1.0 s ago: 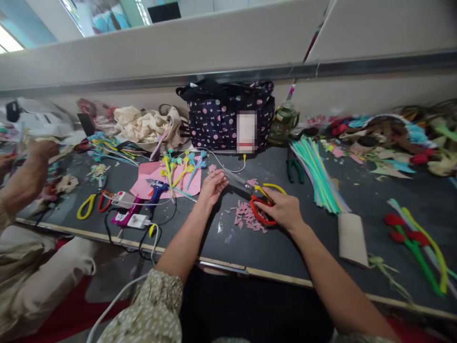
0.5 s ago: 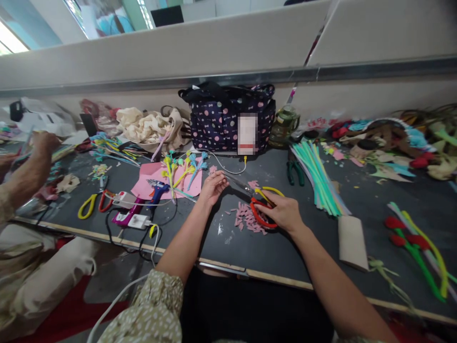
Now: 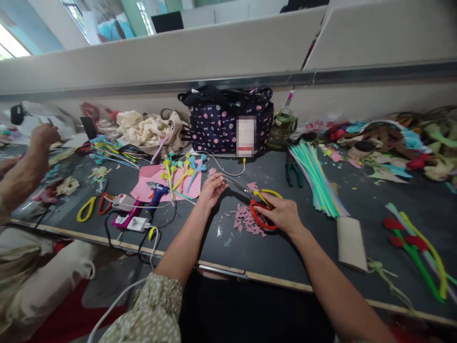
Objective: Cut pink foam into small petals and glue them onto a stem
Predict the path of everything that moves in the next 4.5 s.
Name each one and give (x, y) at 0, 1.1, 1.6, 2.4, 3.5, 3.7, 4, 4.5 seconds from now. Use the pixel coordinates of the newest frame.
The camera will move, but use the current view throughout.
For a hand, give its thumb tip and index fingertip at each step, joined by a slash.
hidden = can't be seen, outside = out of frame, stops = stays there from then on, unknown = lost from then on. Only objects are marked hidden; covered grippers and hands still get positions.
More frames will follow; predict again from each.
scissors with red and yellow handles: (254, 198) (255, 198) (257, 196) (257, 190) (271, 186) stops
small pink foam piece: (223, 182) (224, 182) (225, 181) (219, 173) hidden hidden hidden hidden
left hand: (224, 178)/(221, 175) (224, 178)/(222, 175) (229, 182)/(227, 180) (221, 183)/(222, 173) (234, 184)/(235, 184) (244, 188)/(246, 189) (248, 187)/(251, 186) (250, 184)/(253, 185)
right hand: (257, 206)/(258, 193) (259, 205)/(259, 193) (260, 202)/(262, 190) (259, 200)/(265, 187) (272, 192)/(281, 182) stops

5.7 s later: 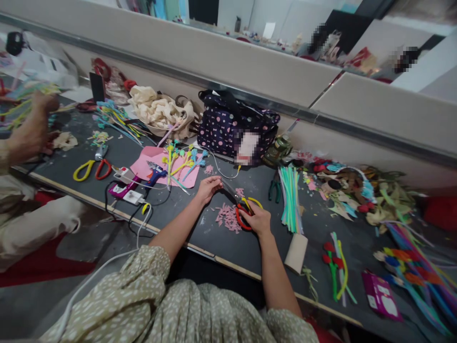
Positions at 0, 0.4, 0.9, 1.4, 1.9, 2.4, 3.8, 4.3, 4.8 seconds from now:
scissors with red and yellow handles: (239, 204) (239, 203) (238, 203) (238, 203) (236, 198) (237, 194) (237, 199) stops

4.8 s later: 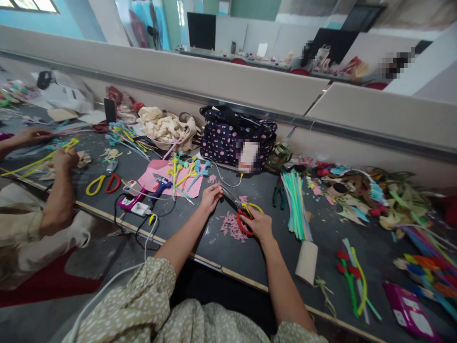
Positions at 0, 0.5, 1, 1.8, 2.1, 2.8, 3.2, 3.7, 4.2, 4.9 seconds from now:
scissors with red and yellow handles: (241, 209) (240, 205) (240, 199) (240, 206) stops

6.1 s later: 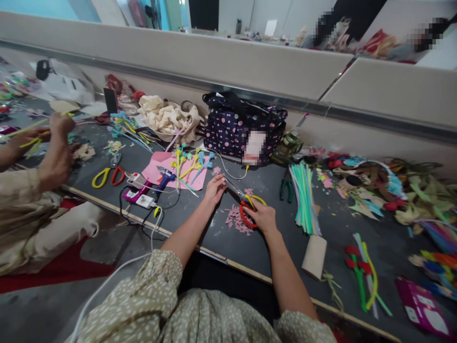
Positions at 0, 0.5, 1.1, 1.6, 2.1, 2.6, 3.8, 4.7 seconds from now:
scissors with red and yellow handles: (244, 200) (244, 201) (244, 200) (246, 197) (243, 199) (244, 199) (246, 196) (261, 193)
left hand: (225, 179)/(222, 176) (226, 179)/(224, 177) (226, 180)/(224, 178) (225, 179)/(222, 176) (225, 179)/(222, 176) (226, 180)/(224, 176) (223, 178)/(220, 173) (241, 197)/(242, 192)
right hand: (245, 207)/(247, 197) (245, 207)/(248, 197) (245, 207)/(247, 196) (246, 205)/(251, 193) (245, 206)/(249, 194) (245, 206)/(250, 194) (247, 205)/(253, 193) (258, 197)/(268, 190)

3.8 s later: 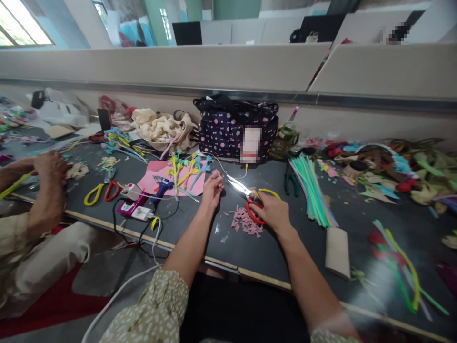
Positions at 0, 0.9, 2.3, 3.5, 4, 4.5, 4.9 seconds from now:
scissors with red and yellow handles: (250, 195) (265, 190) (269, 185) (250, 195) stops
small pink foam piece: hidden hidden (254, 190) (225, 179) stops
left hand: (222, 178)/(219, 174) (244, 195)/(245, 190) (255, 188)/(256, 188) (226, 175)/(224, 173) stops
right hand: (252, 204)/(256, 191) (263, 194)/(272, 186) (267, 190)/(271, 184) (252, 203)/(255, 190) (252, 204)/(253, 190) (251, 204)/(253, 193) (251, 204)/(251, 193)

